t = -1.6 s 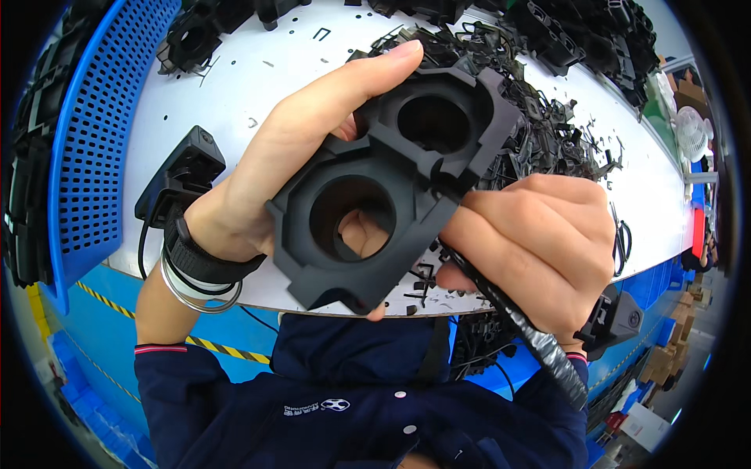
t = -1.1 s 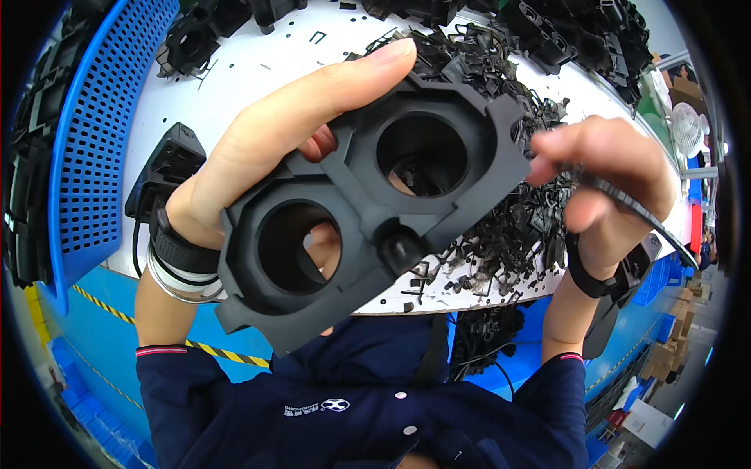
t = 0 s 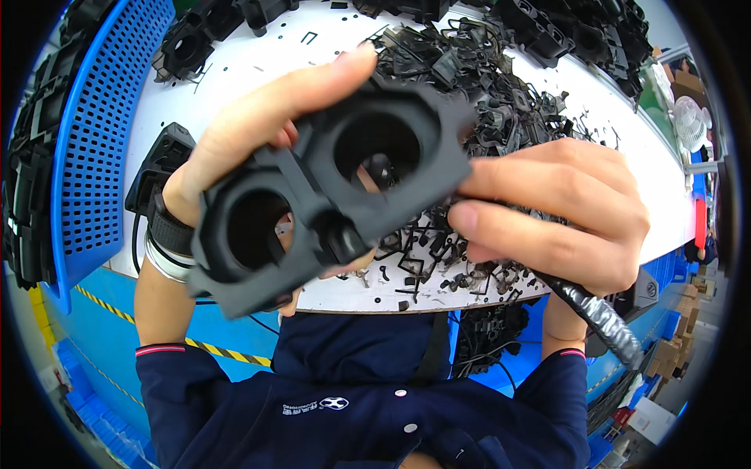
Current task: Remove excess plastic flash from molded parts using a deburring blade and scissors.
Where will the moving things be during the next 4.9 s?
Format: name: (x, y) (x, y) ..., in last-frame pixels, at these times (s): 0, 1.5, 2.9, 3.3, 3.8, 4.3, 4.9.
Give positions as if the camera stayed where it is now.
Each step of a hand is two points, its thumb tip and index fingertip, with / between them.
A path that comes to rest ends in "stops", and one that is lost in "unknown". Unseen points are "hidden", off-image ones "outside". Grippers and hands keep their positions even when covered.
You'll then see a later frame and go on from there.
black molded part with two round holes: (329, 193) (404, 222) (390, 209) (424, 207) (422, 239) (401, 216) (422, 124)
deburring blade with black taped handle: (557, 281) (597, 144) (567, 217) (571, 247) (641, 127) (623, 130) (599, 155)
left hand: (322, 51)/(391, 176) (475, 105)/(439, 126) (418, 111)/(443, 136) (463, 139)/(477, 126) (474, 234)/(469, 155) (438, 139)/(433, 131) (355, 63)/(384, 40)
right hand: (472, 243)/(478, 203) (482, 145)/(492, 184) (482, 270)/(496, 204) (504, 229)/(526, 156) (597, 88)/(578, 61) (559, 85)/(527, 62) (698, 165)/(570, 104)

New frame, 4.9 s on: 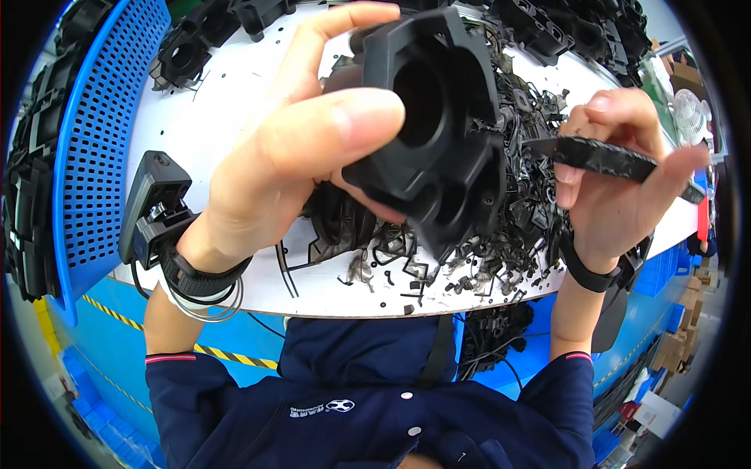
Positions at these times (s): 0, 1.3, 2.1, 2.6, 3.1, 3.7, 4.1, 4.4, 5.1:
black molded part with two round holes: (432, 129) (379, 57) (406, 67) (422, 68) (399, 70) (444, 121) (434, 132) (426, 148) (348, 268)
deburring blade with black taped handle: (610, 161) (475, 255) (609, 193) (583, 193) (648, 154) (654, 158) (666, 151) (657, 157) (446, 241)
left hand: (364, 69)/(391, 40) (367, 98)/outside (308, 17)/(378, 29) (294, 12)/(411, 39) (280, 53)/(332, 8) (390, 181)/(377, 14) (362, 185)/(385, 33) (380, 173)/(384, 85) (407, 237)/(455, 74)
right hand: (708, 174)/(582, 108) (448, 173)/(448, 125) (563, 109)/(567, 44) (580, 182)/(521, 108) (631, 87)/(591, 119) (665, 94)/(596, 138) (640, 87)/(609, 39) (666, 101)/(605, 89) (442, 272)/(448, 205)

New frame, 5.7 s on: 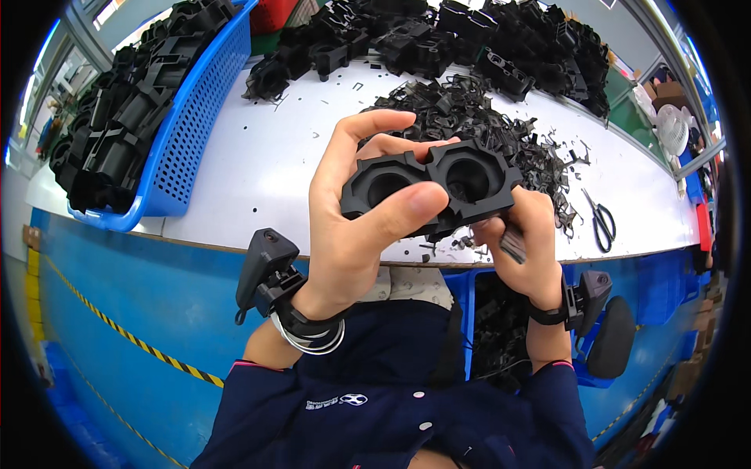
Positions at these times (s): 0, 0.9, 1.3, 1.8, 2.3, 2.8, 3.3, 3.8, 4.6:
black molded part with two round holes: (432, 188) (465, 248) (438, 230) (420, 248) (421, 253) (407, 246) (414, 247) (422, 248) (416, 248)
deburring blade with black taped handle: (510, 240) (551, 252) (550, 260) (497, 307) (479, 314) (547, 236) (490, 291) (483, 292) (472, 293)
left hand: (438, 185)/(408, 113) (451, 323)/(496, 197) (432, 266)/(451, 179) (384, 207)/(442, 205) (401, 211)/(445, 212) (380, 209)/(403, 187) (392, 207)/(419, 187) (391, 199)/(445, 203) (393, 205)/(441, 201)
right hand: (466, 219)/(477, 207) (454, 243)/(440, 215) (503, 228)/(486, 252) (462, 349)/(477, 298) (442, 325)/(458, 289) (528, 181)/(534, 159) (456, 292)/(468, 264) (441, 318)/(413, 324) (434, 323)/(445, 289)

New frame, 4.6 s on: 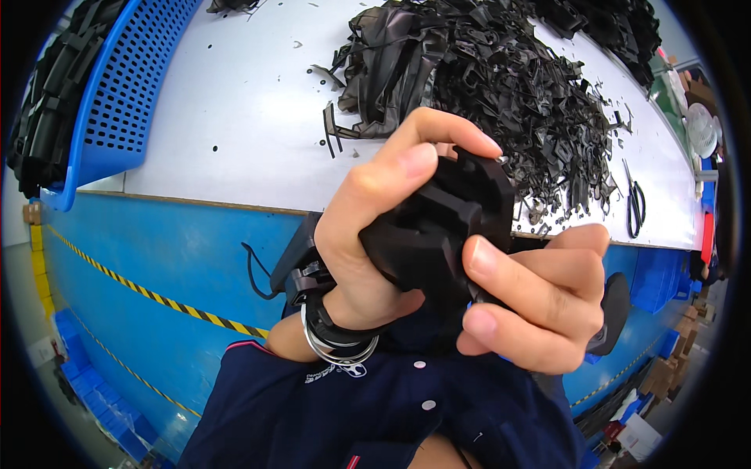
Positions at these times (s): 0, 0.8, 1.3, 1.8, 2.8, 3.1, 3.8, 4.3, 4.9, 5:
black molded part with two round holes: (440, 225) (432, 209) (456, 225) (451, 215) (453, 218) (451, 220) (471, 239) (469, 236) (478, 227) (457, 217)
deburring blade with black taped handle: (516, 314) (610, 204) (541, 345) (511, 341) (507, 345) (550, 310) (523, 343) (553, 328) (651, 200) (649, 201)
left hand: (407, 150)/(484, 150) (387, 132)/(444, 107) (406, 141)/(494, 157) (425, 147)/(499, 151) (427, 146)/(493, 144) (419, 163)/(474, 134) (444, 187)/(503, 163) (438, 198)/(489, 157) (382, 196)/(473, 153) (339, 198)/(458, 144)
right hand: (452, 343)/(480, 309) (594, 163)/(592, 117) (498, 368)/(504, 296) (479, 342)/(493, 262) (475, 334)/(493, 264) (513, 359)/(539, 293) (485, 368)/(499, 326) (557, 378)/(560, 288) (655, 224)/(661, 216) (652, 214)/(659, 204)

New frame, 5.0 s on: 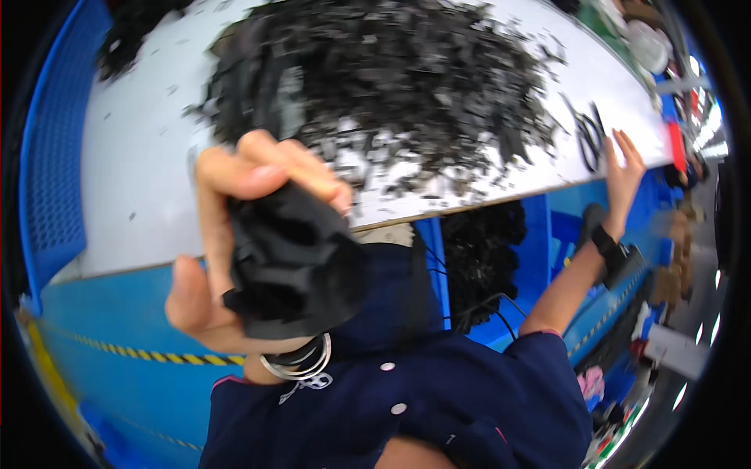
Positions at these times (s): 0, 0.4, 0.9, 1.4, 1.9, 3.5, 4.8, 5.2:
black molded part with two round holes: (293, 264) (217, 320) (197, 325) (198, 320) (232, 330) (183, 370) (255, 323) (299, 302)
black-handled scissors: (584, 134) (595, 140) (382, 260) (384, 262) (446, 297) (429, 355) (470, 241) (496, 241)
left hand: (170, 286)/(279, 177) (174, 344)/(205, 221) (132, 323)/(163, 233) (133, 314)/(163, 227) (165, 324)/(209, 230) (247, 467)/(132, 397) (169, 287)/(245, 229) (225, 267)/(307, 218)
right hand: (611, 144)/(617, 132) (607, 150)/(603, 128) (384, 270)/(391, 203) (375, 266)/(377, 210) (393, 298)/(413, 227) (425, 380)/(440, 327) (454, 244)/(463, 177) (483, 246)/(502, 184)

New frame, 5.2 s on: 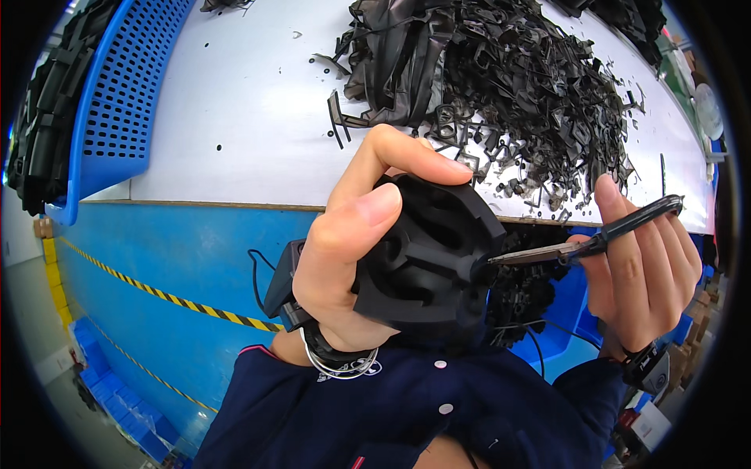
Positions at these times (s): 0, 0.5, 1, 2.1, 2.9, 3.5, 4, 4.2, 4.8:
black molded part with two round holes: (428, 256) (448, 270) (460, 276) (459, 276) (510, 281) (518, 261) (511, 285) (507, 280) (499, 246)
black-handled scissors: (587, 244) (590, 252) (591, 258) (571, 237) (660, 188) (647, 173) stops
left hand: (359, 198)/(450, 173) (402, 213)/(465, 198) (433, 221)/(475, 214) (432, 227)/(487, 217) (500, 345)/(544, 220) (515, 313)/(541, 191) (499, 346)/(534, 219) (436, 361)/(505, 156) (382, 277)/(463, 149)
right hand: (579, 244)/(608, 189) (602, 242)/(604, 195) (596, 253)/(599, 205) (490, 303)/(526, 250) (661, 196)/(669, 192) (667, 209)/(671, 203) (660, 200)/(660, 208) (657, 196)/(656, 202) (661, 203)/(657, 193)

